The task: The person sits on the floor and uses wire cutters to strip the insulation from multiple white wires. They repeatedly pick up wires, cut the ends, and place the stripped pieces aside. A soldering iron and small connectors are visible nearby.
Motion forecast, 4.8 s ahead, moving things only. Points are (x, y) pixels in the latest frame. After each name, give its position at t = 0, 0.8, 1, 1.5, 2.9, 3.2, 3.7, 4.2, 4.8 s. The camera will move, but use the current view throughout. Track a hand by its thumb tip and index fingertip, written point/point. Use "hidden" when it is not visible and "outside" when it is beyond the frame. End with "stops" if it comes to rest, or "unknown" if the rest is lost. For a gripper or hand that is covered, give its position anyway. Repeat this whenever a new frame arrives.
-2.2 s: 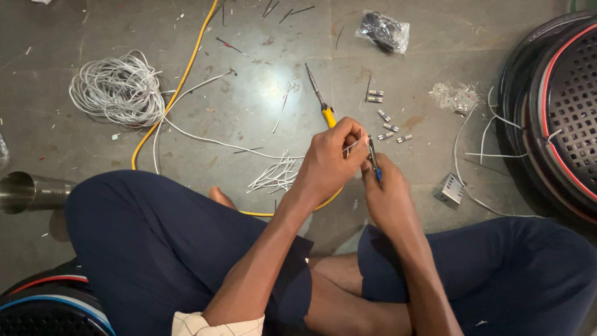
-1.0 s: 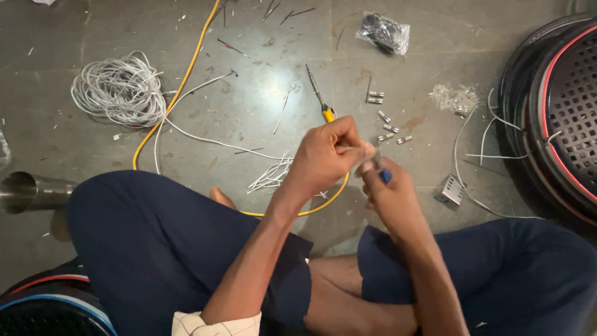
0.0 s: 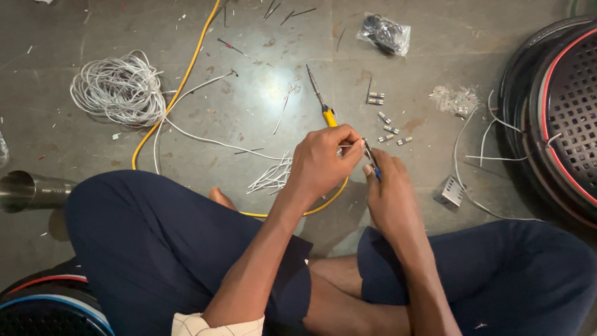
blue-handled wire cutters: (373, 162) (392, 160) (389, 161) (386, 166) (368, 168) (364, 167) (362, 167) (364, 166) (390, 160)
short white wire: (346, 147) (332, 151) hidden hidden hidden hidden hidden hidden hidden
short white wire: (281, 114) (281, 114) (281, 114) hidden (335, 110) (339, 109) (341, 107) (342, 108) (367, 119)
left hand: (360, 143)/(356, 142) (348, 157)/(326, 147) (321, 172)/(296, 166) (277, 131)/(272, 130) (344, 132)/(348, 136) (346, 130)/(350, 134) (348, 130)/(352, 133) (348, 131)/(352, 133) (365, 145)/(366, 147)
right hand: (369, 169)/(374, 150) (376, 158)/(377, 160) (374, 161)/(373, 162) (371, 165)/(370, 167) (359, 171)/(361, 157) (356, 170)/(361, 153) (354, 169)/(357, 156) (355, 168)/(357, 166) (370, 155)/(369, 160)

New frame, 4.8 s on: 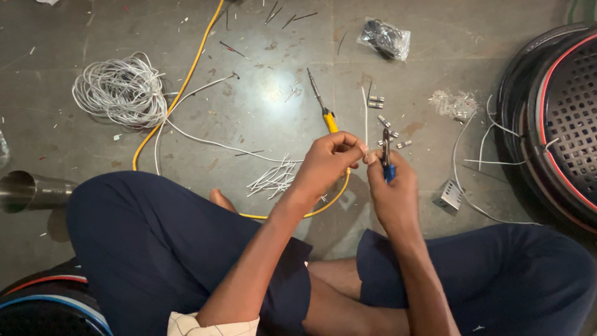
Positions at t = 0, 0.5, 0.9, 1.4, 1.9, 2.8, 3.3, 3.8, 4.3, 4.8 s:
blue-handled wire cutters: (388, 162) (389, 162) (389, 162) (399, 161) (375, 168) (396, 168) (381, 165) (376, 166) (387, 174) (394, 165)
short white wire: (366, 121) (379, 129) (363, 149) (367, 153) (355, 147) (356, 139) (356, 145) (356, 145) (355, 148) hidden
left hand: (364, 147)/(365, 149) (369, 160)/(362, 158) (356, 152)/(351, 150) (369, 153)/(367, 151) (366, 142)/(361, 141) (358, 139)/(355, 140) (361, 145)/(360, 141) (362, 146)/(360, 144) (362, 146)/(345, 144) (315, 169)/(309, 170)
right hand: (369, 157)/(368, 162) (374, 158)/(377, 162) (377, 162)/(378, 164) (384, 154)/(383, 160) (366, 166)/(368, 154) (382, 166)/(382, 162) (375, 168)/(379, 144) (370, 169)/(377, 163) (377, 164)/(369, 170) (380, 161)/(375, 164)

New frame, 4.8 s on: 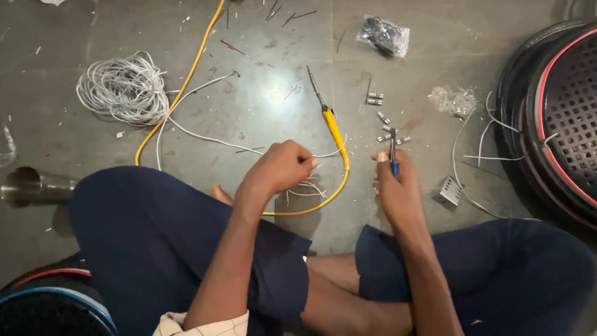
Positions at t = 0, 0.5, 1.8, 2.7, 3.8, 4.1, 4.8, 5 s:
blue-handled wire cutters: (394, 161) (387, 179) (318, 191) (207, 172) (188, 186) (213, 182) stops
bunch of short white wires: (303, 187) (295, 174) (221, 93) (86, 30) (234, 81) (290, 122) (297, 133) (300, 139)
long white wire tail: (229, 144) (229, 144) (229, 144) (226, 144) (106, 157) stops
left hand: (314, 164)/(309, 165) (299, 195)/(263, 160) (233, 82)/(243, 92) (126, 41)/(139, 37) (248, 97)/(251, 96) (283, 135)/(288, 134) (296, 140)/(295, 134) (299, 149)/(298, 141)
right hand: (380, 156)/(374, 160) (376, 171)/(381, 167) (334, 176)/(343, 170) (277, 174)/(286, 162) (271, 188)/(274, 159) (323, 194)/(326, 177) (274, 210)/(271, 183) (319, 198)/(321, 179)

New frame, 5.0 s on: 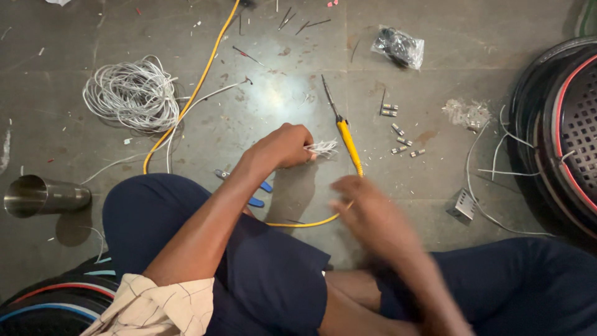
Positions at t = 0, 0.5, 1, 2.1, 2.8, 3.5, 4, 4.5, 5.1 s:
perforated metal box: (463, 205) (462, 203) hidden (410, 175) (397, 167) stops
short white wire: hidden hidden (318, 121) (314, 127) (331, 147) (366, 168) stops
left hand: (311, 158)/(309, 151) (307, 140)/(310, 138) (310, 129)/(306, 130) (313, 125)/(318, 118) (350, 147)/(351, 147) (374, 165)/(366, 163) (379, 166)/(369, 163) stops
right hand: (333, 206)/(335, 188) (452, 221)/(469, 216) (450, 202)/(473, 198) (412, 175)/(409, 170) (401, 168)/(400, 165) (396, 170)/(397, 169) (395, 169)/(395, 169) (400, 168)/(399, 168) (401, 168)/(399, 167)

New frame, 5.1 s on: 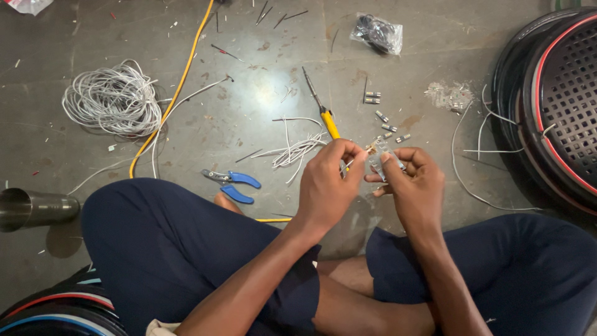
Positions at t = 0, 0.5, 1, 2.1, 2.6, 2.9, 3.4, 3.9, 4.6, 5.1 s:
short white wire: (352, 161) (346, 167) (345, 167) (326, 186) (305, 200) stops
short white wire: hidden hidden hidden hidden hidden (285, 121) (307, 147) (340, 166) stops
left hand: (363, 156)/(355, 154) (358, 159)/(351, 165) (359, 157)/(354, 164) (324, 185)/(316, 184) (287, 130)/(272, 132) (285, 126)/(277, 126) (318, 143)/(317, 145) (354, 157)/(349, 161) stops
right hand: (387, 156)/(385, 154) (385, 155)/(389, 153) (380, 158)/(385, 156) (394, 151)/(397, 151) (393, 152)/(397, 150) (390, 154)/(393, 150) (384, 153)/(389, 150) (381, 154)/(386, 151) stops

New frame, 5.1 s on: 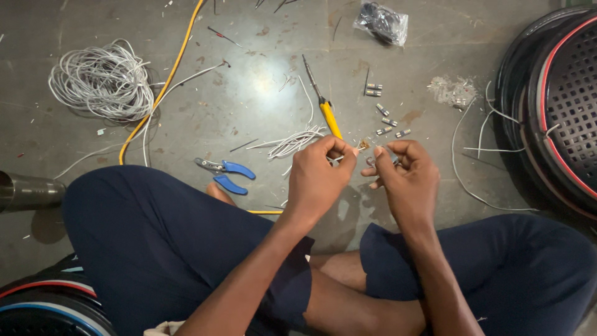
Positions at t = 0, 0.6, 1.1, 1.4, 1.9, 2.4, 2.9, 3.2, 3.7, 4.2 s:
short white wire: (340, 159) (339, 156) (340, 160) (340, 160) (339, 161) (340, 161) (312, 177) (308, 185) stops
left hand: (354, 151)/(348, 152) (354, 151)/(346, 151) (356, 154)/(351, 156) (354, 152)/(348, 158) (358, 153)/(353, 156) (356, 157)/(348, 161) (305, 175)/(308, 173) (300, 156)/(301, 156) (294, 131)/(297, 130) (320, 129)/(317, 125)

